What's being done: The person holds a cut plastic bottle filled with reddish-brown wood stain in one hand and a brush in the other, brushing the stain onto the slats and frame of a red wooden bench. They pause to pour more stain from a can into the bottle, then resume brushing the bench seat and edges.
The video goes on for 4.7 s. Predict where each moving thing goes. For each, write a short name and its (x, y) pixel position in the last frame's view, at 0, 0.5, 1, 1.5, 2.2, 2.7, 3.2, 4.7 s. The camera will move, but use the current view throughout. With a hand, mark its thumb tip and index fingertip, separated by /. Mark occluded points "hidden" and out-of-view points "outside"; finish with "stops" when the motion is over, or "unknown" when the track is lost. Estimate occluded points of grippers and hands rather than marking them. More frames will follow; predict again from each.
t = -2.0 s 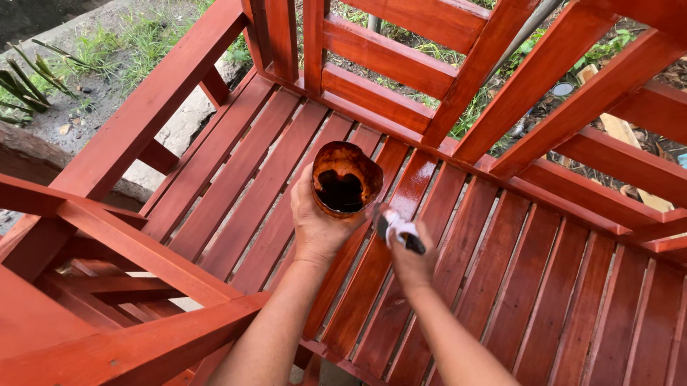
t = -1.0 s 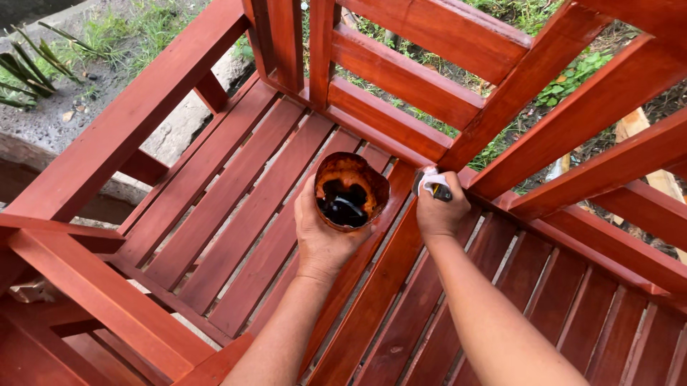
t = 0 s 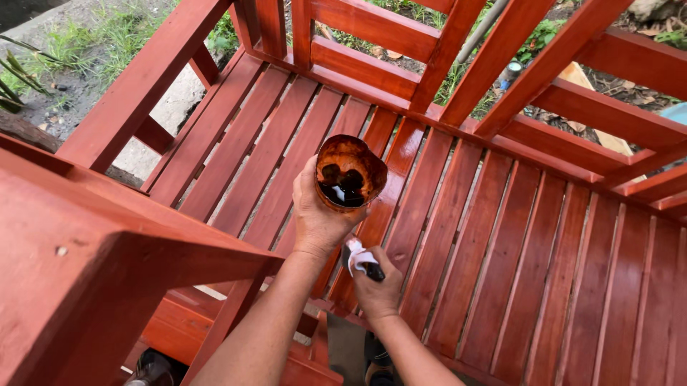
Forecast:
cut plastic bottle of wood stain: (349, 173) (354, 191) (349, 191) (371, 147) (379, 140) (375, 168) (378, 190) (359, 128)
black-handled paintbrush wrapped in white cloth: (361, 259) (342, 296) (400, 265) (441, 172) (440, 143) (414, 216) (383, 297) (424, 142)
left hand: (366, 208)/(317, 155) (364, 224)/(322, 168) (361, 229)/(319, 171) (385, 182)/(344, 126) (393, 169)/(353, 122) (389, 202)/(350, 148) (388, 225)/(349, 169) (377, 157)/(332, 110)
right hand: (356, 262)/(361, 257) (336, 297)/(345, 289) (394, 264)/(405, 263) (436, 176)/(444, 171) (435, 141)/(442, 139) (408, 217)/(415, 216) (381, 303)/(380, 294) (429, 146)/(426, 138)

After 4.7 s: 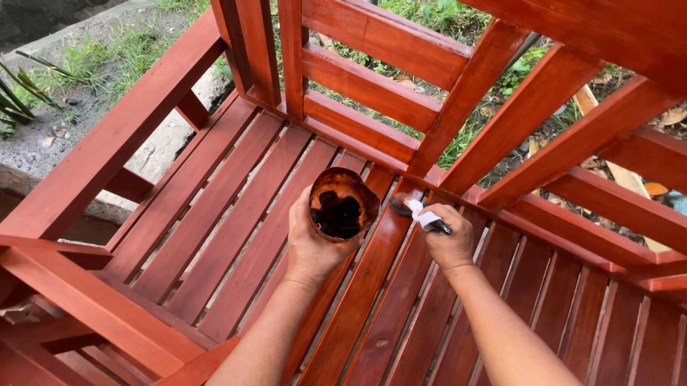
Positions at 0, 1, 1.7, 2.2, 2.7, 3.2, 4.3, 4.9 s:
cut plastic bottle of wood stain: (342, 204) (324, 187) (310, 183) (308, 232) (300, 238) (270, 207) (279, 179) (274, 178)
black-handled paintbrush wrapped in white cloth: (420, 214) (365, 181) (345, 231) (294, 341) outside (310, 280) (340, 172) (325, 203)
left hand: (361, 236)/(313, 184) (347, 216)/(292, 171) (335, 213)/(275, 172) (322, 271)/(271, 217) (318, 274)/(263, 223) (304, 224)/(226, 202) (313, 194)/(243, 169) (306, 198)/(235, 173)
right hand: (425, 219)/(422, 211) (364, 193)/(359, 187) (359, 253)/(347, 250) (298, 360)/(291, 357) outside (308, 303)/(304, 293) (340, 183)/(331, 180) (323, 216)/(317, 210)

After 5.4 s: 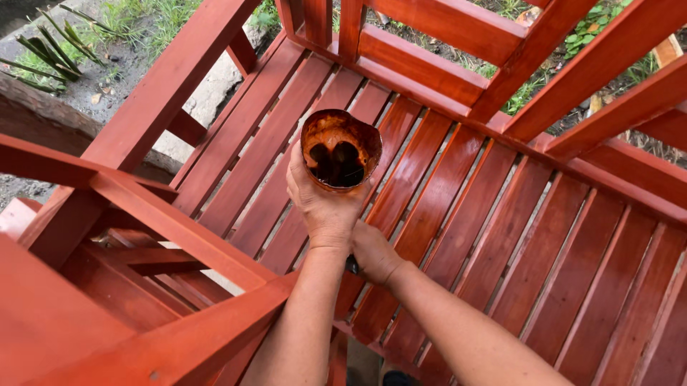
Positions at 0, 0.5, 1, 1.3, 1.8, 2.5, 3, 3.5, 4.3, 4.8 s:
cut plastic bottle of wood stain: (340, 149) (339, 170) (337, 170) (330, 168) (333, 159) (325, 148) (333, 134) (334, 125) (330, 113) (341, 112)
black-handled paintbrush wrapped in white cloth: (352, 261) (331, 307) (322, 344) (341, 316) (395, 193) (383, 232) (424, 125) (408, 115) (386, 116) (442, 112)
left hand: (365, 176)/(296, 141) (369, 201)/(296, 158) (365, 200)/(297, 159) (361, 193)/(286, 159) (368, 186)/(291, 153) (362, 171)/(289, 146) (367, 155)/(299, 129) (371, 146)/(304, 119) (368, 133)/(300, 109) (377, 132)/(308, 107)
right hand: (334, 252)/(329, 235) (312, 299)/(305, 288) (302, 342)/(294, 325) (341, 337)/(335, 334) (384, 197)/(389, 192) (384, 239)/(382, 234) (428, 129)/(425, 126) (409, 120)/(405, 120) (383, 121)/(377, 123) (434, 119)/(443, 109)

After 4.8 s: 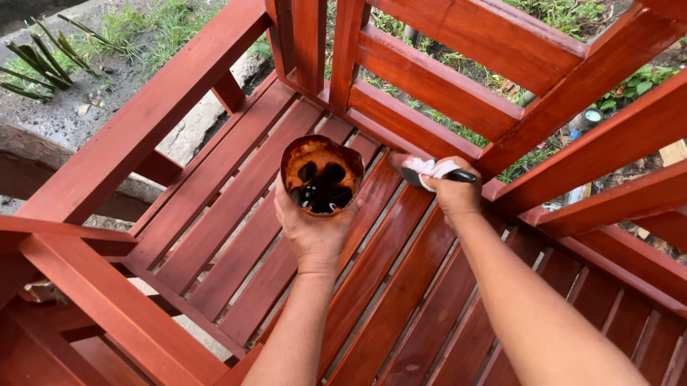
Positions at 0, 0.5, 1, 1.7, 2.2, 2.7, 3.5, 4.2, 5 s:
cut plastic bottle of wood stain: (321, 175) (321, 198) (319, 225) (333, 201) (342, 198) (343, 228) (331, 281) (341, 309) (359, 338)
black-handled paintbrush wrapped in white cloth: (432, 172) (349, 314) outside (434, 230) (456, 196) (372, 329) outside outside outside
left hand: (359, 197)/(284, 168) (358, 230)/(279, 189) (349, 260)/(276, 215) (362, 230)/(298, 186) (370, 225)/(304, 184) (369, 263)/(300, 211) (353, 311)/(289, 259) (359, 345)/(295, 285) (375, 383)/(317, 308)
right hand: (423, 178)/(433, 170) (342, 321)/(343, 312) outside (430, 234)/(437, 230) (446, 204)/(456, 196) (376, 335)/(374, 332) outside outside outside

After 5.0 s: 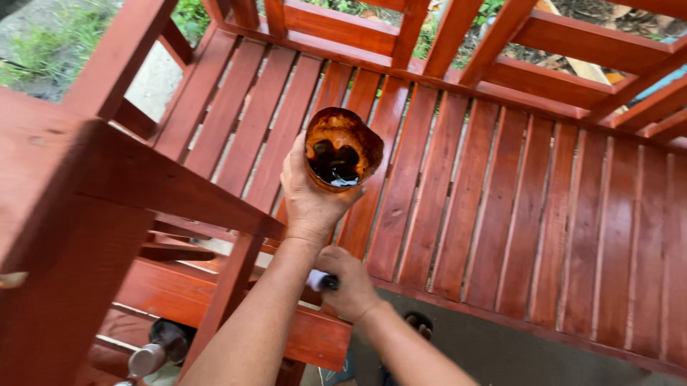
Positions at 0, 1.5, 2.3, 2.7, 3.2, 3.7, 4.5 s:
cut plastic bottle of wood stain: (341, 149) (422, 182) (366, 137) (355, 138) (353, 137) (350, 132) (351, 113)
black-handled paintbrush wrapped in white cloth: (320, 280) (423, 320) (355, 261) (345, 253) (339, 262) (342, 250) (387, 211)
left hand: (364, 187)/(305, 130) (432, 223)/(392, 162) (380, 176)/(330, 114) (368, 174)/(322, 116) (367, 176)/(318, 117) (365, 172)/(317, 112) (367, 149)/(320, 94)
right hand: (322, 284)/(309, 267) (424, 327)/(426, 321) (353, 268)/(357, 259) (347, 263)/(339, 252) (341, 268)/(329, 262) (340, 261)/(335, 253) (387, 217)/(392, 208)

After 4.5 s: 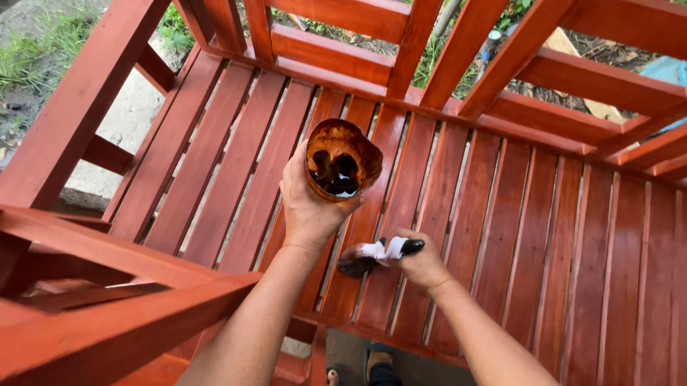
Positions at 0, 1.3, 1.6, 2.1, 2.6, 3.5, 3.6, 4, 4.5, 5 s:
cut plastic bottle of wood stain: (341, 160) (352, 103) (359, 105) (384, 128) (390, 203) (402, 225) (406, 221) (380, 223) (369, 217) (366, 204)
black-handled paintbrush wrapped in white cloth: (381, 253) (426, 124) (442, 120) (428, 198) (457, 251) (435, 261) (433, 266) (479, 245) (409, 290) (401, 331)
left hand: (359, 197)/(306, 140) (373, 135)/(325, 86) (378, 137)/(329, 87) (399, 165)/(349, 111) (400, 230)/(364, 176) (407, 265)/(390, 200) (410, 269)/(388, 201) (377, 257)/(358, 196) (371, 252)/(349, 193) (368, 242)/(343, 181)
right hand: (382, 260)/(387, 251) (428, 131)/(426, 124) (444, 122)/(444, 119) (433, 203)/(432, 199) (454, 253)/(453, 247) (427, 271)/(429, 267) (431, 283)/(434, 278) (484, 259)/(503, 256) (414, 303)/(410, 302) (402, 338)/(402, 334)

